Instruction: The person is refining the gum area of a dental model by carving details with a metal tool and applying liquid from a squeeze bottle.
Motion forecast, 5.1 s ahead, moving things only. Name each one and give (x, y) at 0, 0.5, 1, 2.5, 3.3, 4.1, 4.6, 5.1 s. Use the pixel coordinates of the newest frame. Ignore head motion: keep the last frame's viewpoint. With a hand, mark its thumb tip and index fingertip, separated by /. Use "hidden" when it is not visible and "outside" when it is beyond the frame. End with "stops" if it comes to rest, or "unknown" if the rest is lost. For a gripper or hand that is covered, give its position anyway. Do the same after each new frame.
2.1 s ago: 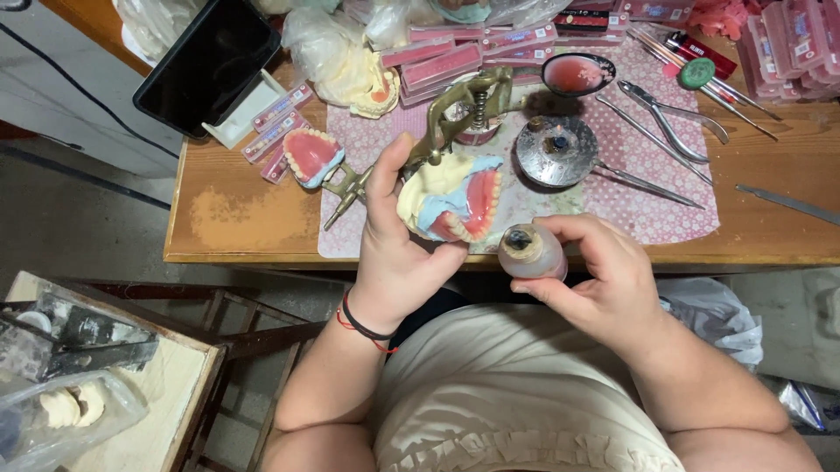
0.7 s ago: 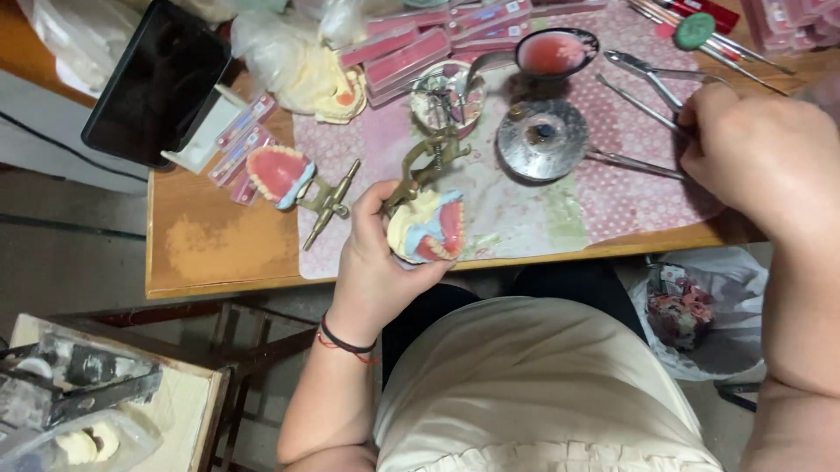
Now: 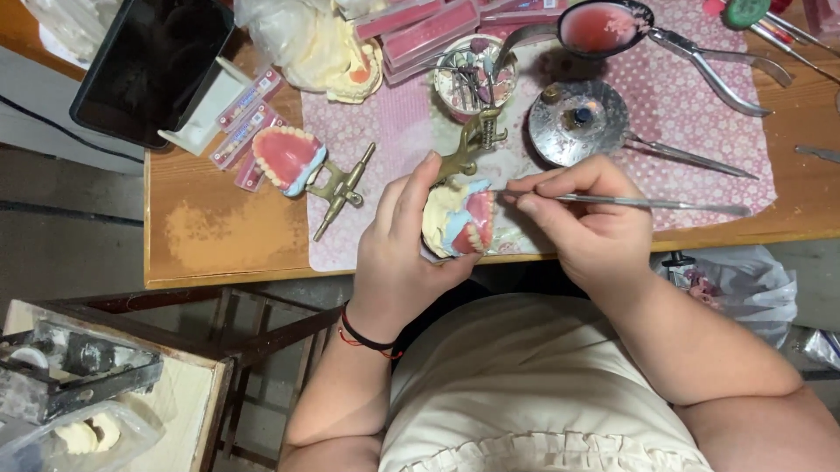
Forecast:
right hand: (526, 201)/(548, 197) (523, 201)/(543, 201) (520, 207)/(539, 207) (524, 207)/(544, 204) (521, 205)/(540, 208) (518, 216)/(540, 214) stops

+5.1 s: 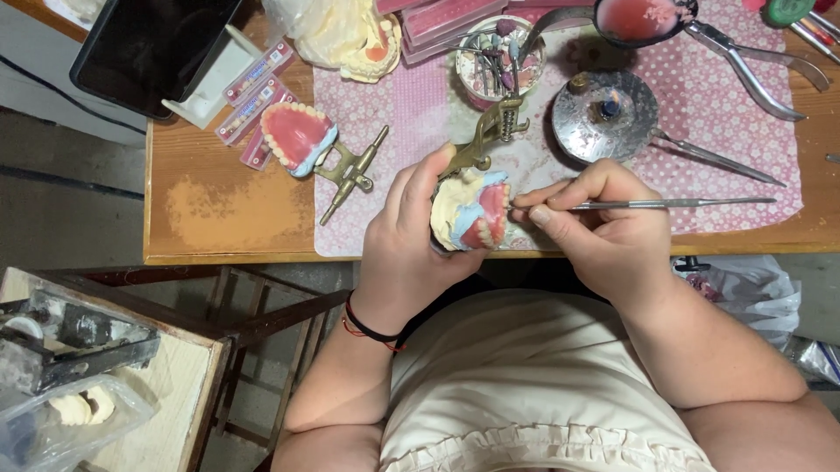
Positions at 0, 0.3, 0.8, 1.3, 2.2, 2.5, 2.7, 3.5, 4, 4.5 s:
slim metal wax carving tool: (640, 205) (643, 204) (643, 204) (637, 207) (645, 209) (642, 226) (639, 225) stops
left hand: (479, 231)/(446, 152) (481, 228)/(446, 154) (483, 232)/(446, 154) (484, 230)/(448, 155) (481, 249)/(427, 164) (487, 238)/(420, 168) (490, 236)/(427, 170) stops

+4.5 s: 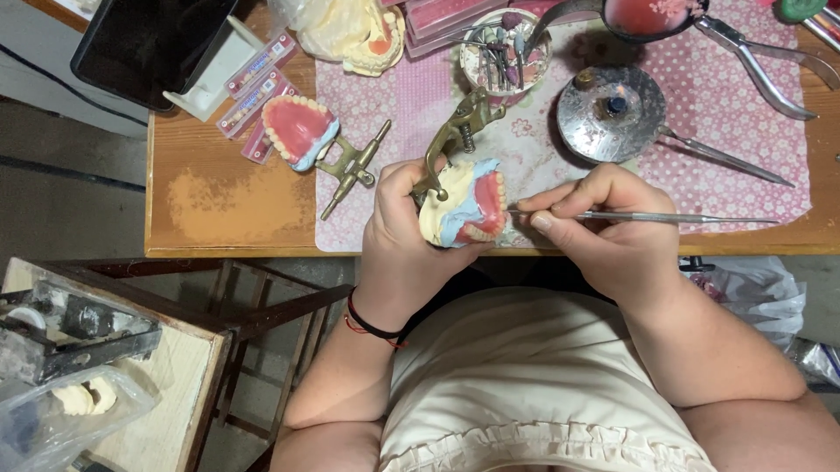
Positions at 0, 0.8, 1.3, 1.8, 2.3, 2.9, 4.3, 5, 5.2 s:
slim metal wax carving tool: (642, 218) (643, 211) (646, 205) (646, 205) (642, 209) (651, 201) (640, 218) stops
left hand: (494, 236)/(430, 168) (494, 239)/(430, 168) (492, 240)/(430, 168) (494, 239)/(428, 170) (495, 240)/(431, 169) (489, 237)/(428, 170) (481, 233)/(431, 188) stops

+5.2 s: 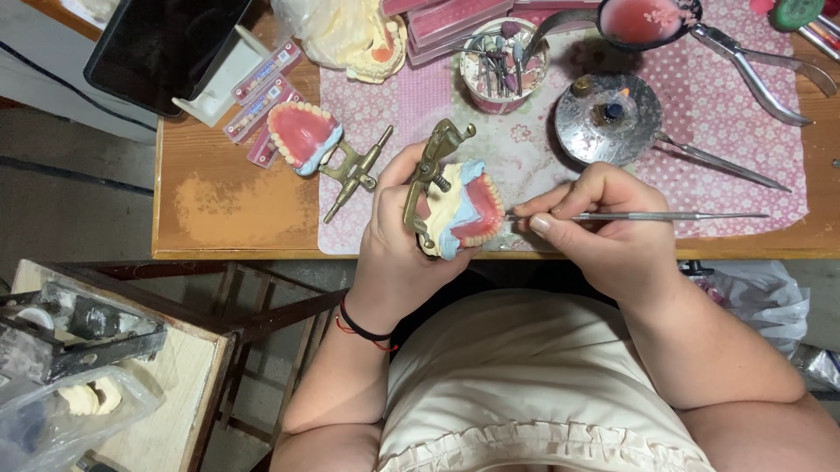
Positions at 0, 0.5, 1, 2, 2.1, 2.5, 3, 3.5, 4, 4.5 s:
wax denture model on brass articulator half: (453, 197) (452, 196) (453, 198) (454, 198) (454, 198) (454, 198) (454, 198) (433, 191) (438, 194) (444, 184)
slim metal wax carving tool: (637, 216) (638, 216) (635, 215) (641, 208) (639, 208) (639, 209) (644, 203) (633, 218) (682, 203) outside
left hand: (477, 235)/(431, 198) (475, 233)/(428, 201) (478, 233)/(431, 195) (472, 234)/(429, 200) (474, 235)/(430, 196) (474, 234)/(430, 197) (475, 232)/(431, 197) (476, 230)/(381, 157) (477, 231)/(412, 199) (464, 235)/(398, 154)
right hand: (538, 220)/(563, 222) (540, 219)/(565, 221) (537, 220)/(561, 220) (540, 215)/(566, 217) (536, 214)/(562, 216) (540, 212)/(564, 215) (541, 216)/(568, 214) (533, 224)/(560, 233) (576, 209)/(607, 204) outside

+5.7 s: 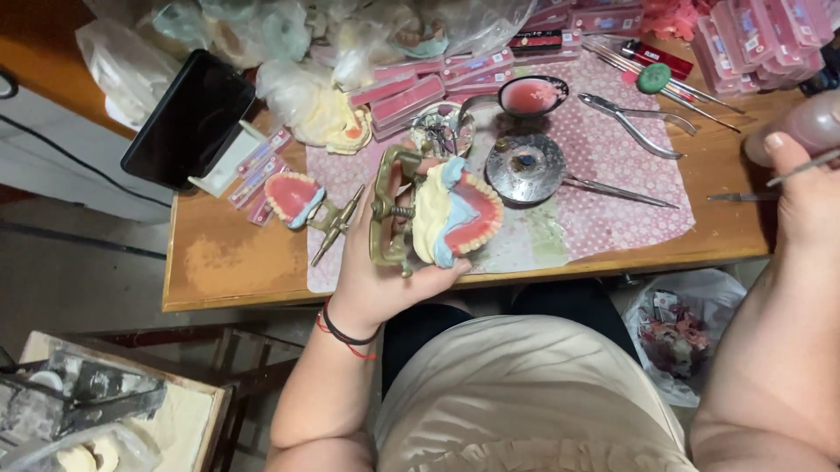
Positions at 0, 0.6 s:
translucent squeeze bottle with dark nozzle: (801, 130) (543, 250)
slim metal wax carving tool: (814, 163) (589, 261)
left hand: (469, 262)/(421, 162) (451, 275)/(397, 159)
right hand: (768, 137)/(796, 124) (530, 293)/(555, 219)

